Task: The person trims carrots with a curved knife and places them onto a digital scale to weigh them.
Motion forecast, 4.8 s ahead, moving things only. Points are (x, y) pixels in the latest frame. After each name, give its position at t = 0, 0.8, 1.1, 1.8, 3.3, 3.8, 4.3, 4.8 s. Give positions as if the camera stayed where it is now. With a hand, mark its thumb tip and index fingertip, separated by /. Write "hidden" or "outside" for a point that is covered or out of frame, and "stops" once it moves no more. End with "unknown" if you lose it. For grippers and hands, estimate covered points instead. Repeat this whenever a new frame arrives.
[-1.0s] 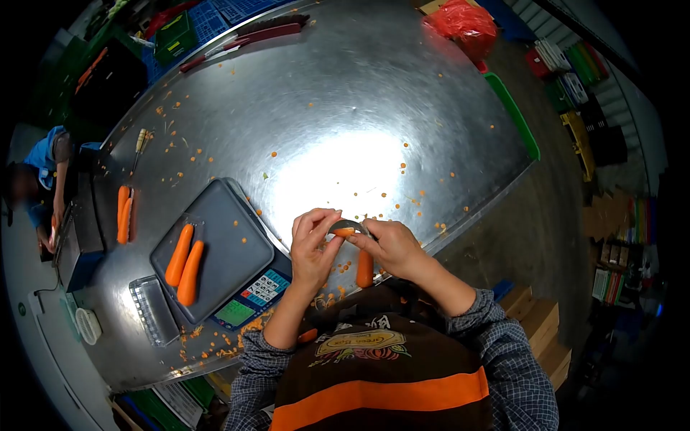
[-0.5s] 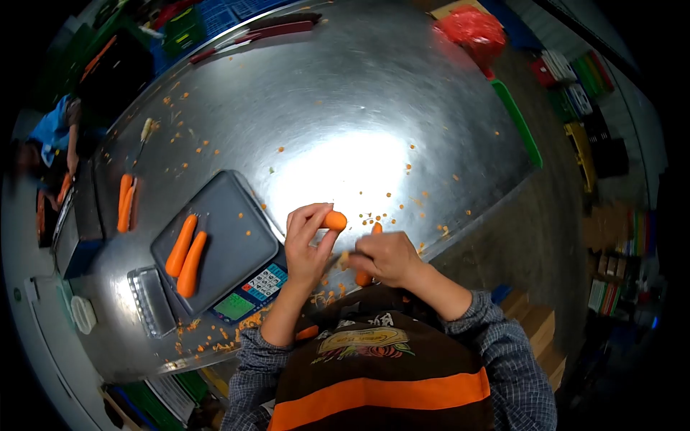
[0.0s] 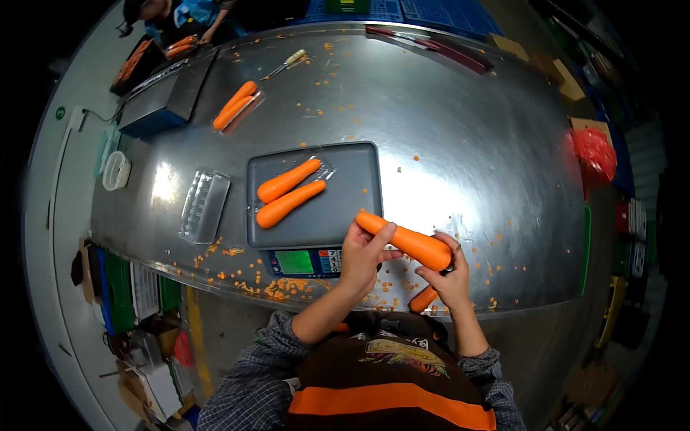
curved knife: (447, 267) (327, 140) (317, 143) hidden (478, 300) (433, 307) (322, 332) (347, 326)
orange carrot: (405, 240) (296, 168) (292, 183) (282, 189) (230, 121) stops
orange carrot: (288, 180) (268, 186) (262, 193) (274, 181) (225, 109) (229, 133) stops
orange carrot: (289, 204) (289, 204) (289, 204) (291, 202) (227, 139) (237, 143) stops
clear plastic tray: (300, 187) (300, 187) (300, 187) (287, 196) (225, 128) (234, 136) stops
orange carrot: (425, 297) (425, 297) (425, 297) (425, 297) (425, 297) (425, 297) (344, 257) (292, 394)
left hand: (384, 223)/(380, 218) (255, 205)/(247, 193) (256, 219)/(242, 214) (298, 218)/(257, 185) (235, 127)/(230, 129) (223, 137)/(210, 128) (302, 339)/(291, 315) (278, 384)/(277, 386)
right hand: (417, 272)/(440, 232) (299, 147)/(316, 148) (289, 150)/(320, 156) (273, 160)/(306, 146) (471, 287)/(470, 293) (434, 277)/(439, 283) (301, 324)/(302, 306) (340, 337)/(339, 333)

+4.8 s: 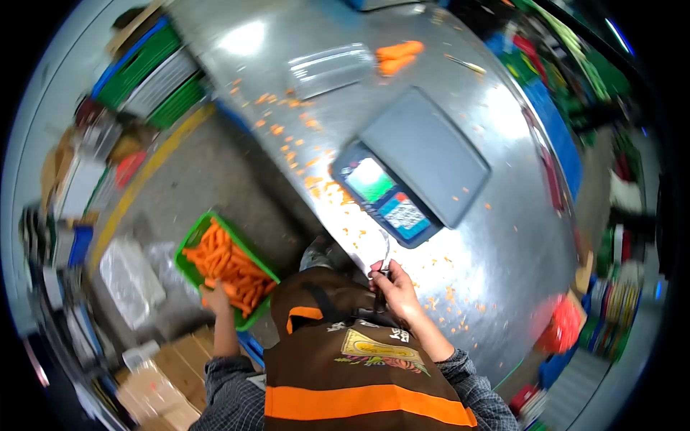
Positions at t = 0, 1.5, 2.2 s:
curved knife: (384, 269) (486, 233) (445, 257)
clear plastic tray: (331, 70) (331, 70) (319, 84)
left hand: (218, 272)/(211, 272) (320, 74)/(326, 94) (295, 87)/(295, 89)
right hand: (373, 273)/(372, 269) (495, 220)/(499, 220) (476, 257)/(483, 257)

